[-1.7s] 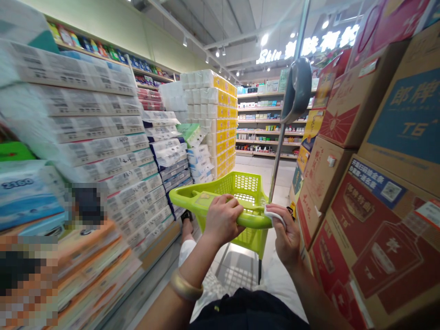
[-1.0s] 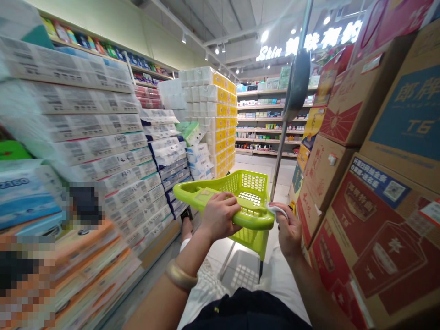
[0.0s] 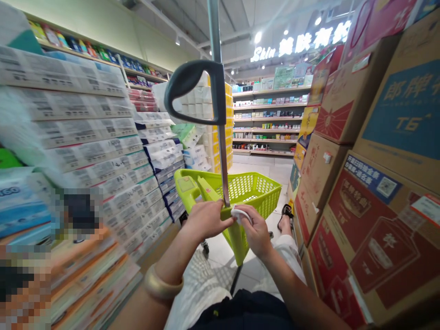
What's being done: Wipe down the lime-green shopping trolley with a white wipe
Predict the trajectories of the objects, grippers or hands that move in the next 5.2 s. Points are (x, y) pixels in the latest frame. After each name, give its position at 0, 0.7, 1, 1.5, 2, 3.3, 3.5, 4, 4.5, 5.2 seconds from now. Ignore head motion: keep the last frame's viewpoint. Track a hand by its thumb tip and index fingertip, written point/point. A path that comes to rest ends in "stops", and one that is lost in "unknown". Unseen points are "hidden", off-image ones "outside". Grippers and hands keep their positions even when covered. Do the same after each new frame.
white wipe: (240, 214) (243, 219) (244, 217) (249, 222) (249, 223) (251, 217) (247, 221) (249, 219) stops
left hand: (233, 218)/(222, 210) (239, 230)/(223, 236) (239, 227)/(238, 215) (238, 228)/(239, 220) (238, 233)/(240, 221) (239, 228)/(230, 229) (239, 228)/(231, 232) stops
right hand: (241, 215)/(234, 211) (242, 219)/(236, 214) (243, 220)/(238, 215) (244, 225)/(248, 208) (238, 232)/(232, 235) (249, 219)/(243, 212) (246, 224)/(238, 215) (248, 221)/(241, 214) (250, 218)/(243, 212) (248, 216)/(241, 215)

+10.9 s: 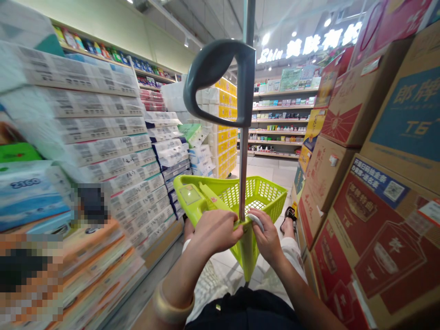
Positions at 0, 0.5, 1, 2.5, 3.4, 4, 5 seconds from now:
white wipe: (254, 220) (255, 219) (253, 219) (252, 222) (253, 220) (242, 220) (233, 220)
left hand: (241, 225)/(233, 230) (241, 225)/(232, 231) (241, 225)/(233, 231) (241, 226)/(233, 231) (239, 226)/(231, 230) (220, 212)/(218, 215) (228, 224)/(226, 222)
right hand: (253, 224)/(247, 214) (254, 222)/(247, 214) (253, 223)/(246, 215) (252, 225)/(244, 217) (253, 222)/(245, 215) (241, 221)/(233, 215) (237, 224)/(228, 215)

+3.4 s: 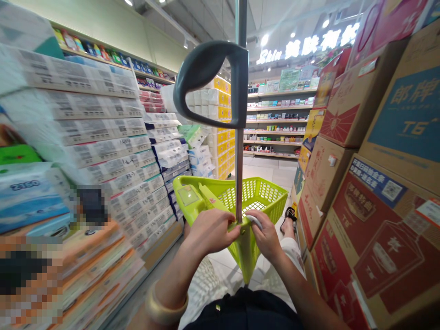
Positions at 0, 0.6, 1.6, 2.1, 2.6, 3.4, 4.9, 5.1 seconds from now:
lime-green shopping trolley: (236, 206) (236, 210) (233, 213) (233, 215) (233, 221) stops
white wipe: (253, 221) (242, 220) (233, 221) (238, 225) (250, 226) (250, 234) (250, 231) (254, 227)
left hand: (239, 227)/(231, 231) (219, 213)/(218, 215) (228, 225)/(226, 223) (232, 231)/(232, 228) (241, 242)/(239, 239) (243, 239)/(242, 239) stops
right hand: (253, 223)/(245, 216) (241, 222)/(232, 216) (237, 225)/(227, 216) (241, 229)/(233, 219) (251, 230)/(248, 223) (251, 235)/(242, 227) (253, 235)/(245, 225) (260, 234)/(250, 222)

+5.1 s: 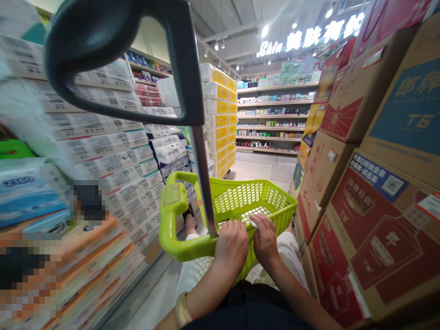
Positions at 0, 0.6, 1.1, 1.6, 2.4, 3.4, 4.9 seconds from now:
right hand: (258, 229)/(249, 217) (254, 231)/(244, 222) (253, 232)/(241, 223) (252, 233)/(240, 223) (255, 230)/(244, 221) stops

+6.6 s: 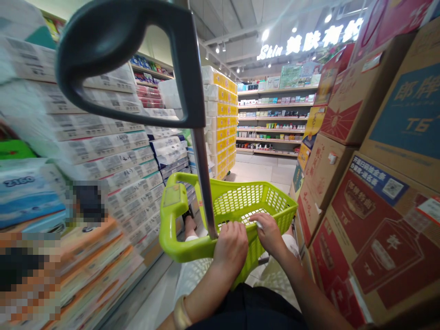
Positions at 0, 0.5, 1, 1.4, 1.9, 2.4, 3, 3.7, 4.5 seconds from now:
white wipe: (258, 225) (256, 226) (255, 227) (252, 231) (253, 227) (253, 229) (260, 223) (255, 227) (258, 225)
right hand: (260, 229)/(248, 223) (258, 231)/(246, 224) (257, 232)/(244, 224) (254, 236)/(240, 226) (255, 234)/(243, 220) (255, 235)/(241, 224) (261, 229)/(249, 221) stops

